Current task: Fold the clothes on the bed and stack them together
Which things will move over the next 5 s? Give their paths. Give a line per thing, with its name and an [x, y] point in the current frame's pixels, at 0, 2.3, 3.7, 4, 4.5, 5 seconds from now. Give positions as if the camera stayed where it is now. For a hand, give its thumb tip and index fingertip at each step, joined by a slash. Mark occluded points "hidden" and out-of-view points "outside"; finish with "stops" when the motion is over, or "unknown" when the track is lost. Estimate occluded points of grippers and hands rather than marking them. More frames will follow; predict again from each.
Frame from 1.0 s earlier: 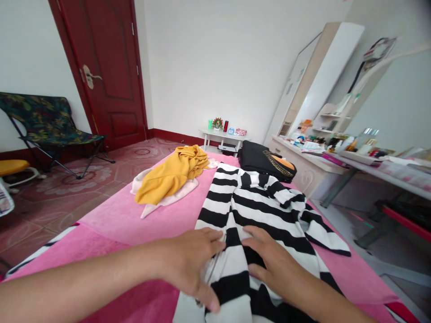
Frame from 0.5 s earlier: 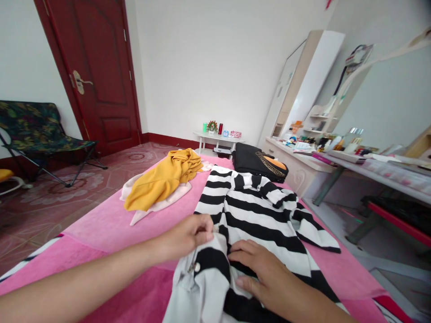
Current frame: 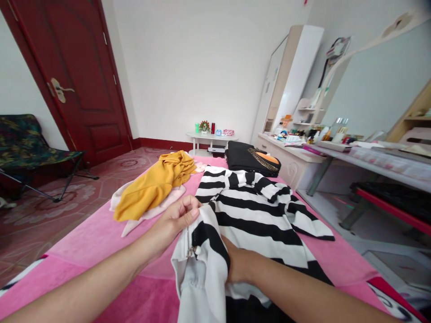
black-and-white striped sweater: [242, 233] [246, 222] [244, 214] [241, 211] [238, 210] [242, 215]
left hand: [201, 209]/[194, 215] [219, 204]/[223, 194] stops
right hand: [201, 278]/[194, 271] [262, 168]/[269, 166] [229, 171]/[226, 169] [217, 171]/[220, 170] [214, 172]/[211, 167] [219, 173]/[216, 174]

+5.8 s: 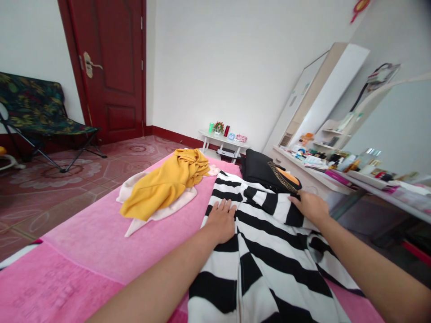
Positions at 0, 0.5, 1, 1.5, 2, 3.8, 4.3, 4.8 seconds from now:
black-and-white striped sweater: [259, 240] [256, 265] [256, 265] [258, 267] [260, 238] [263, 260] [263, 257] [262, 271]
right hand: [290, 197]/[296, 197] [231, 263]/[224, 239] [267, 276]/[263, 268] [232, 262]/[228, 251] [225, 249]/[219, 227] [340, 255]/[340, 258] unknown

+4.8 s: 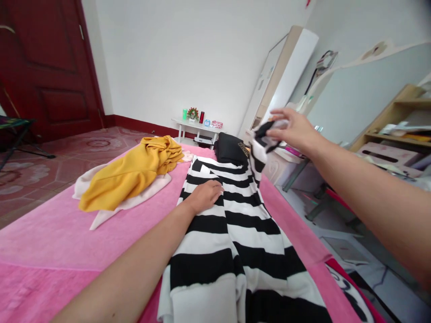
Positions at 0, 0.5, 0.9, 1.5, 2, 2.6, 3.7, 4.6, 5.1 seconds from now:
black-and-white striped sweater: [229, 229] [231, 230] [232, 226] [215, 213] [210, 209] [211, 215] [207, 224] [212, 216] [215, 222]
left hand: [221, 193]/[225, 193] [215, 194]/[220, 182] [212, 186]/[216, 181] [193, 167]/[201, 165] [225, 179]/[224, 174] [218, 176]/[218, 172] [199, 201]/[198, 208] [198, 151]/[201, 144] [225, 238]/[231, 207]
right hand: [275, 133]/[277, 120] [283, 257]/[278, 230] [289, 251]/[274, 231] [226, 246]/[215, 245] [216, 211]/[213, 197] [220, 175]/[221, 170] [208, 194]/[209, 184] [243, 181]/[238, 177] [239, 179]/[230, 181]

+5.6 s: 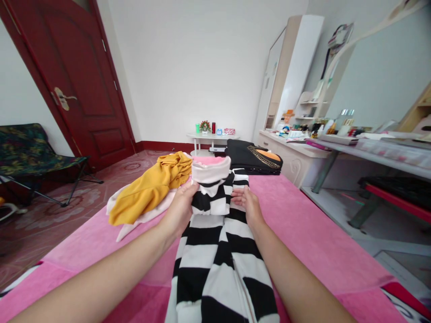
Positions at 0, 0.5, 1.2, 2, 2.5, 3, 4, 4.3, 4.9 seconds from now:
black-and-white striped sweater: [219, 231] [218, 231] [216, 229] [217, 233] [220, 228] [220, 217] [224, 238] [213, 239] [214, 245]
left hand: [203, 184]/[209, 182] [197, 175]/[203, 167] [199, 196]/[206, 179] [205, 194]/[216, 201] [231, 214]/[229, 199] [232, 216]/[239, 210] [216, 243]/[223, 219] [173, 269]/[182, 262] [173, 295]/[171, 308]
right hand: [246, 184]/[234, 191] [219, 207]/[220, 191] [224, 193]/[227, 181] [239, 214]/[230, 206] [232, 185]/[229, 181] unknown

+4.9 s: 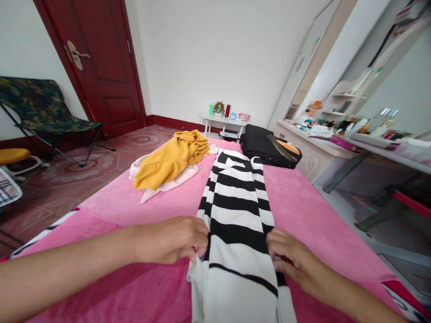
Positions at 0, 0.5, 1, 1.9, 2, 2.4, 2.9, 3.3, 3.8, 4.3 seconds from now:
black-and-white striped sweater: [237, 220] [236, 214] [258, 195] [238, 181] [239, 178] [269, 120] [244, 182] [244, 180] [242, 181] [239, 181]
left hand: [201, 254]/[200, 263] [188, 240]/[214, 227] [224, 188]/[224, 200] [225, 160]/[217, 156] [230, 153]/[224, 149] [236, 132]/[233, 103] [218, 175]/[227, 180] [245, 178]/[242, 168] [225, 177]/[213, 183] [214, 176]/[212, 170]
right hand: [267, 261]/[276, 268] [289, 271]/[267, 243] unknown

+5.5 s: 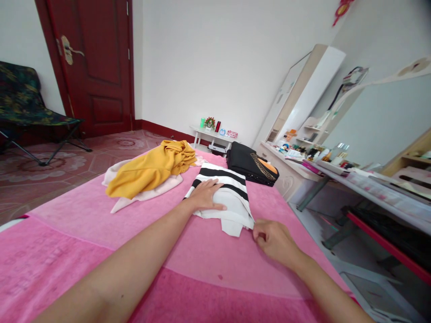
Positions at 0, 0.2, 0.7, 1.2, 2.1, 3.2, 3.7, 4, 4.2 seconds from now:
black-and-white striped sweater: [224, 196] [225, 194] [221, 193] [222, 192] [222, 191] [219, 192] [233, 189] [233, 193] hidden
left hand: [226, 209]/[224, 184] [225, 211]/[225, 184] [226, 213]/[228, 187] [221, 200]/[230, 194] [222, 214]/[232, 203] [206, 186]/[194, 180] [238, 202]/[231, 187] [236, 195]/[236, 190] [213, 173]/[215, 178]
right hand: [263, 233]/[258, 238] [253, 200]/[249, 198] [243, 228]/[236, 227] [244, 209]/[242, 211] [217, 225]/[224, 209] [238, 191]/[248, 191] unknown

